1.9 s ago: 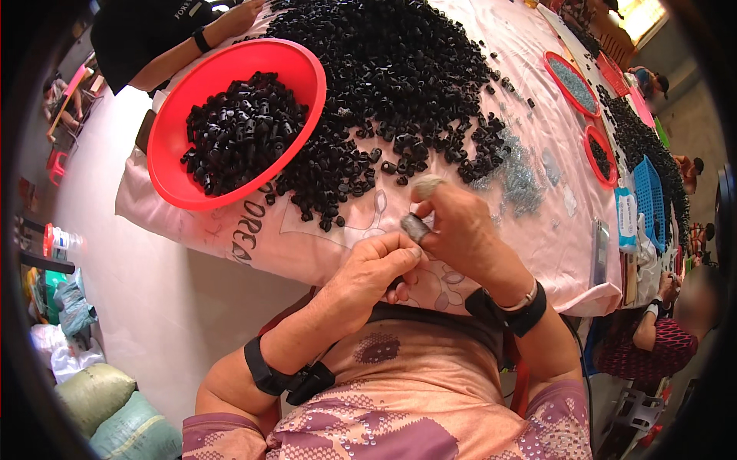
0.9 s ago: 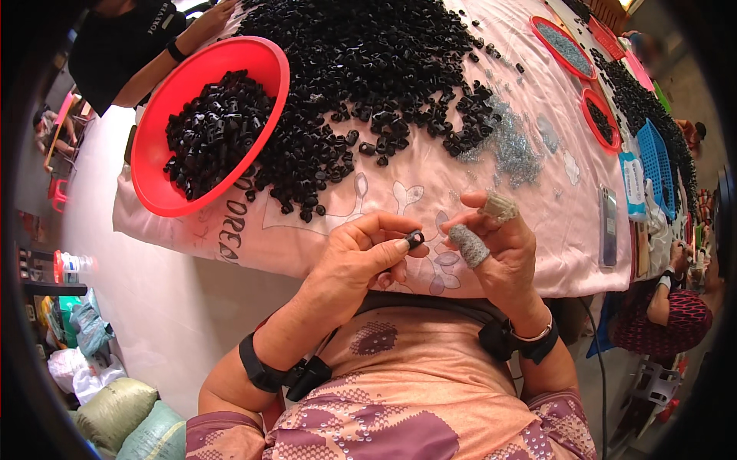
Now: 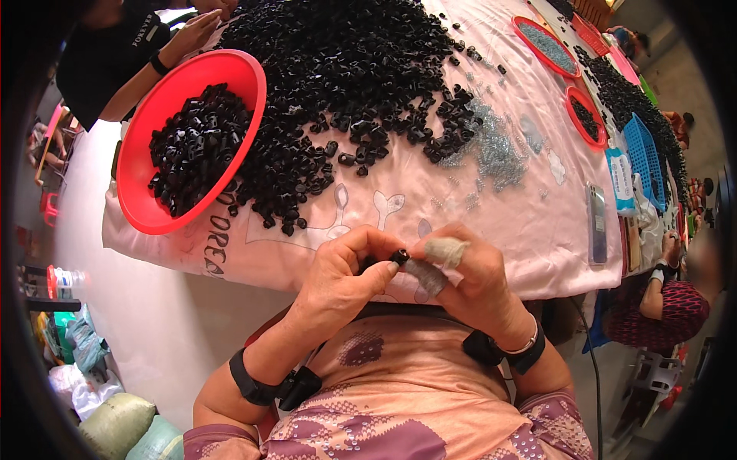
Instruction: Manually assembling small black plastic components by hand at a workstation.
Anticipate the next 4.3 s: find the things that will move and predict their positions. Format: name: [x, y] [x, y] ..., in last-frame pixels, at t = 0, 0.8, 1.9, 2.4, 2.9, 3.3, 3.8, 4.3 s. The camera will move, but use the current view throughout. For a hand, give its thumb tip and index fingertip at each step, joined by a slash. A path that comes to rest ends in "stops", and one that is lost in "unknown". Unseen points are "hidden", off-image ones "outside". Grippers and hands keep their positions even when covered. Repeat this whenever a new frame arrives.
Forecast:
small black plastic shell: [400, 256] [399, 255] [394, 245] [394, 242] stops
small black plastic insert: [362, 171] [362, 171] [362, 171] [362, 171] [362, 171] [362, 171] [384, 204] [406, 237]
left hand: [399, 264]/[402, 248] [398, 261]/[397, 253] [389, 250]/[397, 239] [392, 249]/[392, 242] [389, 245]/[392, 239] [386, 241]/[388, 235] [388, 242]/[394, 235] [391, 244]/[396, 236]
right hand: [422, 263]/[418, 244] [434, 239]/[437, 220] [424, 265]/[400, 230] [425, 254]/[407, 226] [391, 188]/[368, 167] [438, 225]/[425, 207] [427, 224]/[417, 209] [413, 245]/[408, 225]

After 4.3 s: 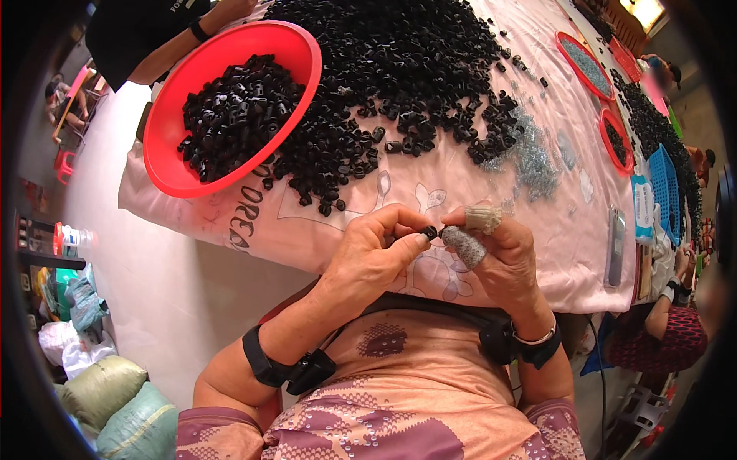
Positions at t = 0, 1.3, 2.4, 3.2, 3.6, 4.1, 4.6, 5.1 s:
small black plastic shell: [428, 232] [432, 239] [438, 242] [446, 257] [442, 264] stops
small black plastic insert: [442, 232] [438, 233] [432, 258] [439, 270] stops
left hand: [428, 237]/[433, 230] [427, 241]/[430, 238] [426, 239]/[441, 238] [438, 262]/[434, 276] [436, 262]/[437, 273] [434, 255]/[438, 265] [435, 266]/[435, 267] [437, 260]/[434, 275]
right hand: [449, 241]/[447, 221] [435, 260]/[440, 222] [420, 271]/[441, 228] [428, 277]/[458, 259] [425, 282]/[452, 264] stops

